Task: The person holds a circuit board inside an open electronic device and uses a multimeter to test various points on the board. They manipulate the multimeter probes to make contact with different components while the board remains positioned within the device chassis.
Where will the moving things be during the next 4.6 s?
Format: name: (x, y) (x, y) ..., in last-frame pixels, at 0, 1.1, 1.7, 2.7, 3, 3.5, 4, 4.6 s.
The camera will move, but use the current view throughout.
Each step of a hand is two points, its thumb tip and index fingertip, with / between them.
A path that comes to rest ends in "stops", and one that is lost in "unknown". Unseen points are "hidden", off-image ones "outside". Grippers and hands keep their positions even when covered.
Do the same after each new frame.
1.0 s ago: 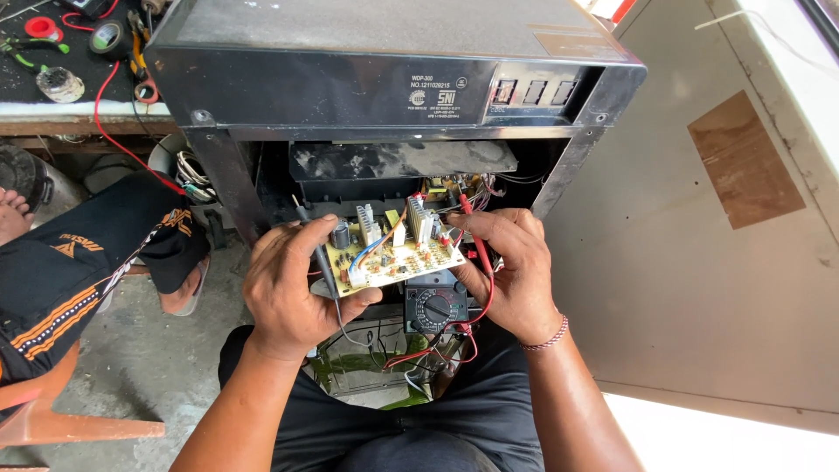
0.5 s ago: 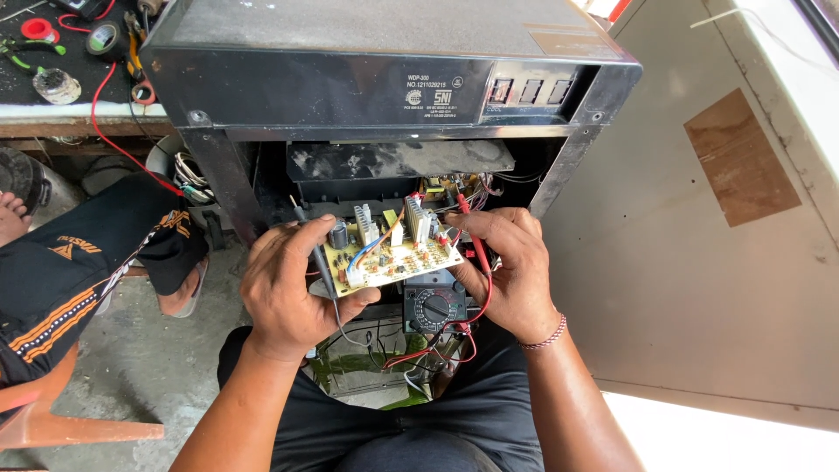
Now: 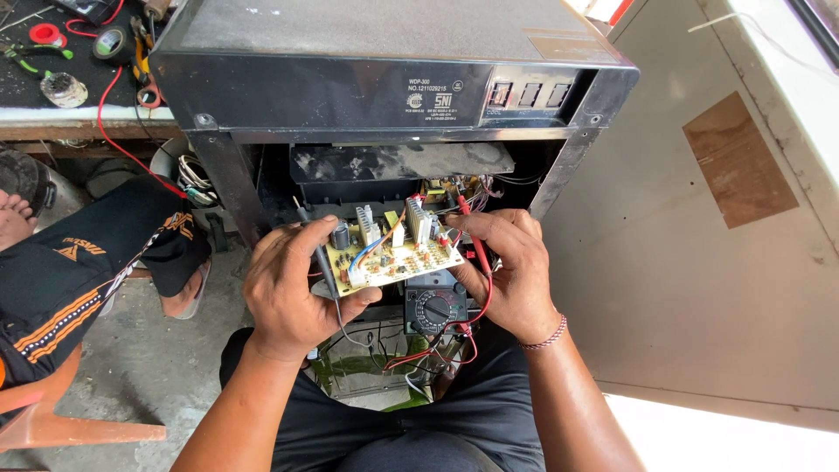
red multimeter probe: (475, 237) (475, 237) (475, 236) (474, 237) (475, 238) (476, 241) (530, 261) (460, 316)
right hand: (439, 255)/(450, 222) (439, 254)/(450, 219) (442, 255)/(451, 222) (440, 256)/(450, 221) (440, 262)/(450, 223) (436, 289)/(448, 228) (511, 269)/(502, 237) (447, 320)/(438, 299)

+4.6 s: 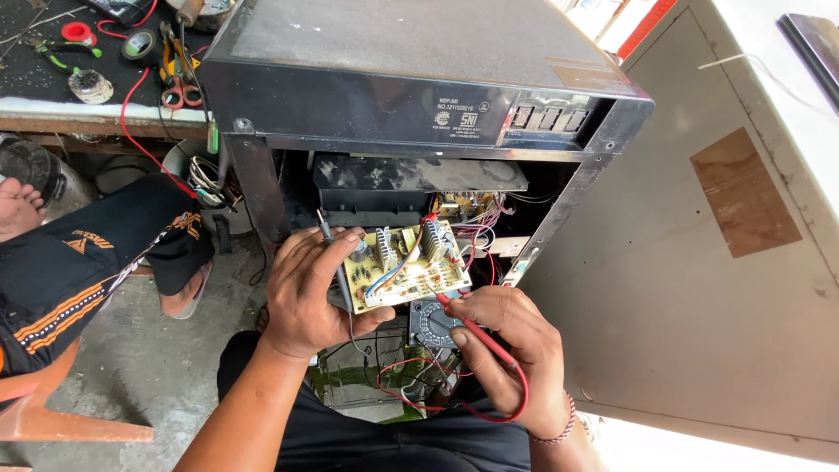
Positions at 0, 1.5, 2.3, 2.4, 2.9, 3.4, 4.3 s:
red multimeter probe: (473, 328) (472, 320) (467, 317) (467, 315) (472, 316) (472, 317) (522, 323)
right hand: (461, 331)/(452, 310) (459, 314)/(469, 310) (454, 310)/(462, 304) (454, 307)/(464, 304) (460, 307)/(470, 306) (459, 307)/(469, 307) (507, 325)/(516, 311)

